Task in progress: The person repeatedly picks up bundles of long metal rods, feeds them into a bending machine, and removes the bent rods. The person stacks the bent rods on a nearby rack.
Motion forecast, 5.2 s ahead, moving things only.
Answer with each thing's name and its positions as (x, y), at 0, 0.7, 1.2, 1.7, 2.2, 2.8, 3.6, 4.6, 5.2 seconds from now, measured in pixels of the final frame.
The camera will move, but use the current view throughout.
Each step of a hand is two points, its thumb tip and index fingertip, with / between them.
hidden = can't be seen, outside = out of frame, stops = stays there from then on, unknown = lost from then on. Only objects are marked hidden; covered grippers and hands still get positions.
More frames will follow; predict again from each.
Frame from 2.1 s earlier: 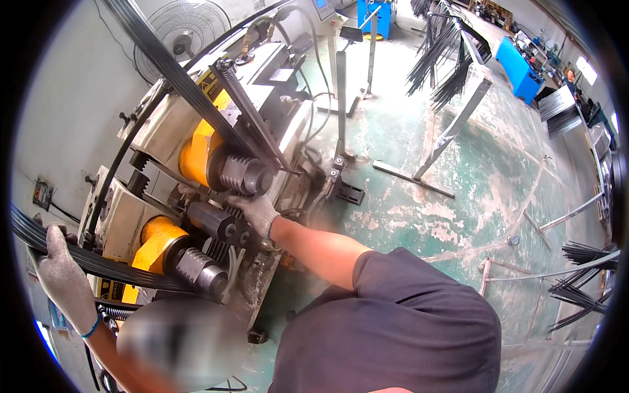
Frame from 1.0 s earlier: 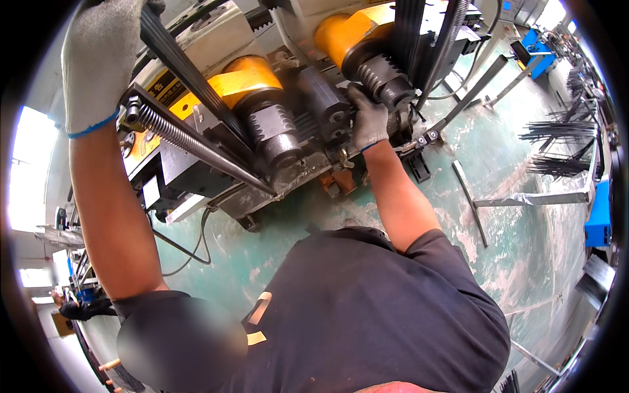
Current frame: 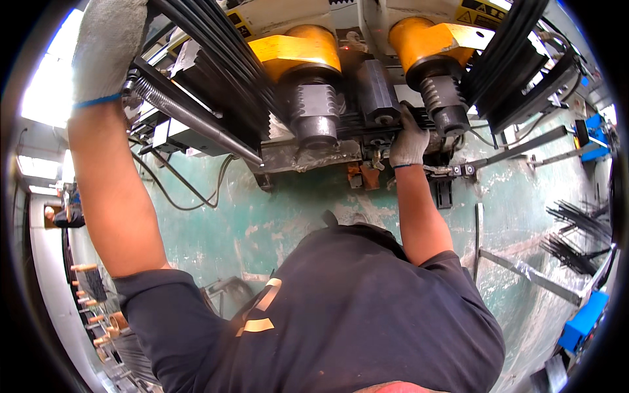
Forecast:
bundle of black metal rods: (369, 124) (373, 125) (384, 186) (306, 344) outside outside hidden hidden hidden
bundle of black metal rods: hidden hidden hidden hidden hidden hidden hidden (182, 386) outside
left hand: outside outside (115, 114)/(106, 115) outside outside outside outside outside outside
right hand: (402, 115)/(403, 101) (396, 128)/(402, 104) (410, 152)/(424, 133) (285, 232)/(268, 206) outside outside outside/(204, 384) (200, 378)/(200, 367) (229, 382)/(227, 375)

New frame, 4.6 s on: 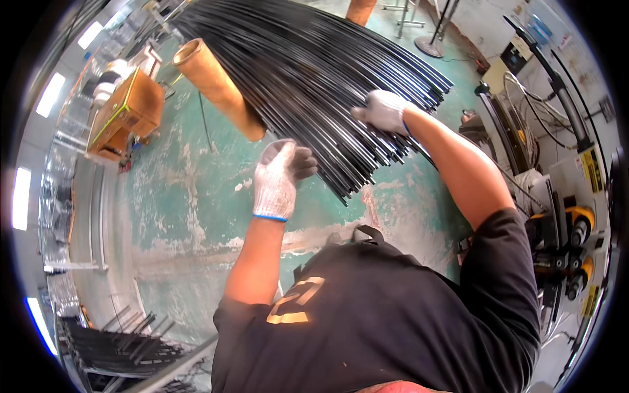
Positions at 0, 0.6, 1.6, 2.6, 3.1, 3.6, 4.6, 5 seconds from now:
bundle of black metal rods: (310, 74) (329, 103) (477, 232) (549, 244) (558, 254) (555, 257) (557, 259) (548, 259)
left hand: (293, 145)/(297, 144) (310, 101)/(309, 101) (477, 127)/(482, 133) (525, 95)/(526, 101) (523, 93)/(522, 103) (536, 128)/(535, 133) (529, 115)/(535, 123) (538, 144)/(540, 147)
right hand: (360, 116)/(379, 118) (412, 179)/(425, 177) (523, 357)/(530, 358) (558, 287)/(559, 286) (563, 278)/(559, 280) (561, 272)/(557, 271) (562, 277)/(555, 274) (558, 276)/(554, 273)

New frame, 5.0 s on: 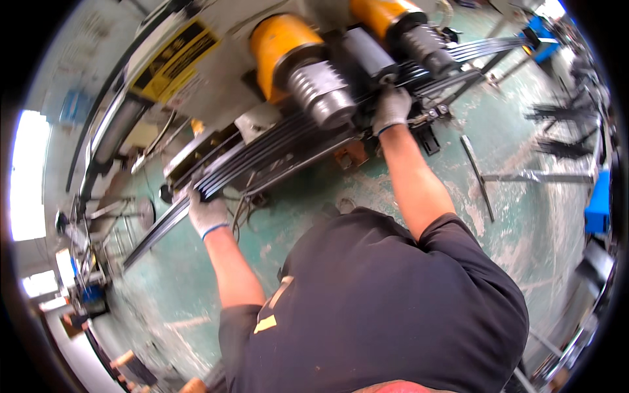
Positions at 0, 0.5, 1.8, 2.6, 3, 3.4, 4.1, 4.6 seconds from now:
bundle of black metal rods: (359, 103) (354, 100) (133, 212) (366, 89) (366, 89) (366, 89) (376, 74) (376, 85)
left hand: (194, 188)/(196, 177) (195, 191)/(199, 180) (124, 273)/(125, 260) (241, 227)/(251, 218) (235, 213)/(245, 205) (197, 221)/(205, 203) (132, 206)/(136, 194) (44, 142)/(54, 127)
right hand: (387, 76)/(380, 82) (386, 78)/(390, 77) (397, 173)/(395, 179) (388, 160)/(388, 163) (403, 186)/(405, 192) (399, 119)/(397, 118) (387, 66)/(383, 65) (381, 59)/(383, 57)

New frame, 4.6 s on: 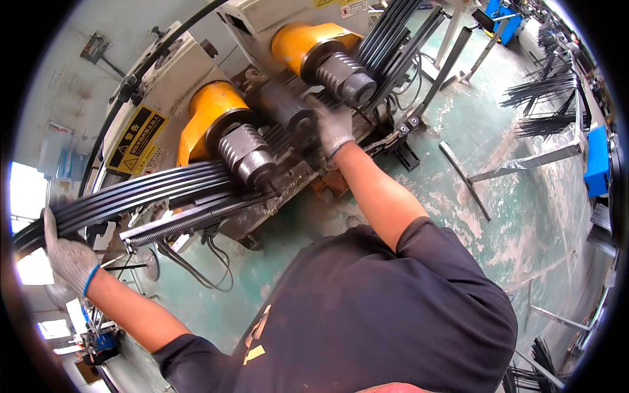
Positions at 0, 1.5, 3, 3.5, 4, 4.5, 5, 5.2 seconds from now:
bundle of black metal rods: (293, 134) (295, 129) (296, 130) (306, 138) (323, 143) (395, 349) hidden hidden
left hand: (49, 215)/(54, 201) (103, 57)/(101, 61) (65, 121)/(75, 105) unknown
right hand: (309, 99)/(317, 94) (311, 101)/(320, 93) (313, 107)/(313, 103) (313, 110)/(315, 104) (335, 132)/(335, 108) (298, 239)/(280, 233) outside unknown

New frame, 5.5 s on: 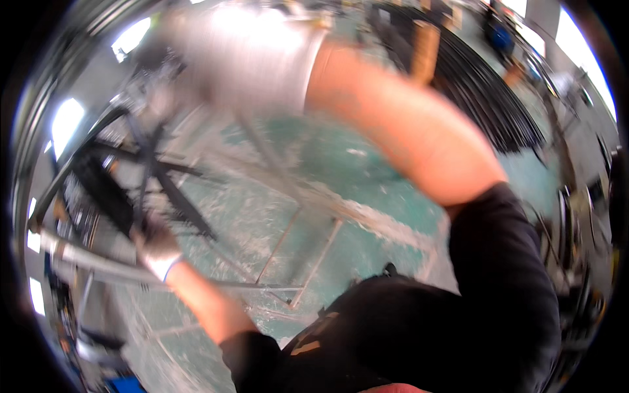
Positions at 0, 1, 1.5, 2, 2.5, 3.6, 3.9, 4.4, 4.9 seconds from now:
bundle of black metal rods: hidden hidden (476, 77) (479, 131) (491, 225) (552, 336) (544, 353) (543, 358) (536, 365)
left hand: (141, 219)/(151, 203) (419, 131)/(419, 131) (426, 120)/(426, 122) (476, 85)/(481, 95) (525, 105)/(527, 108) (593, 211)/(592, 218) (593, 240)/(592, 246) (593, 223)/(593, 231) (594, 231)/(593, 238)
right hand: (239, 66)/(246, 46) (480, 116)/(488, 121) (489, 104)/(492, 117) (536, 238)/(544, 241) (504, 377)/(503, 380) (561, 365)/(560, 365) (558, 363)/(557, 363) (553, 371)/(552, 367) (549, 366)/(549, 367)

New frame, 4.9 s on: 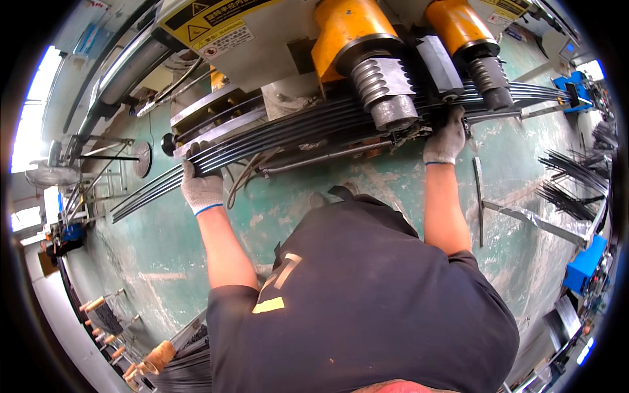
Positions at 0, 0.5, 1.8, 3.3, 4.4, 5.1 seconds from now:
bundle of black metal rods: (423, 103) (441, 95) (311, 118) (415, 92) (401, 87) (394, 89)
left hand: (186, 158)/(195, 145) (218, 147)/(230, 136) (112, 216)/(120, 207) (251, 183)/(263, 176) (69, 114)/(82, 97) unknown
right hand: (445, 111)/(443, 103) (443, 140)/(447, 120) (385, 186)/(386, 186) (412, 188)/(413, 190) (444, 71)/(446, 72) (450, 72)/(450, 70)

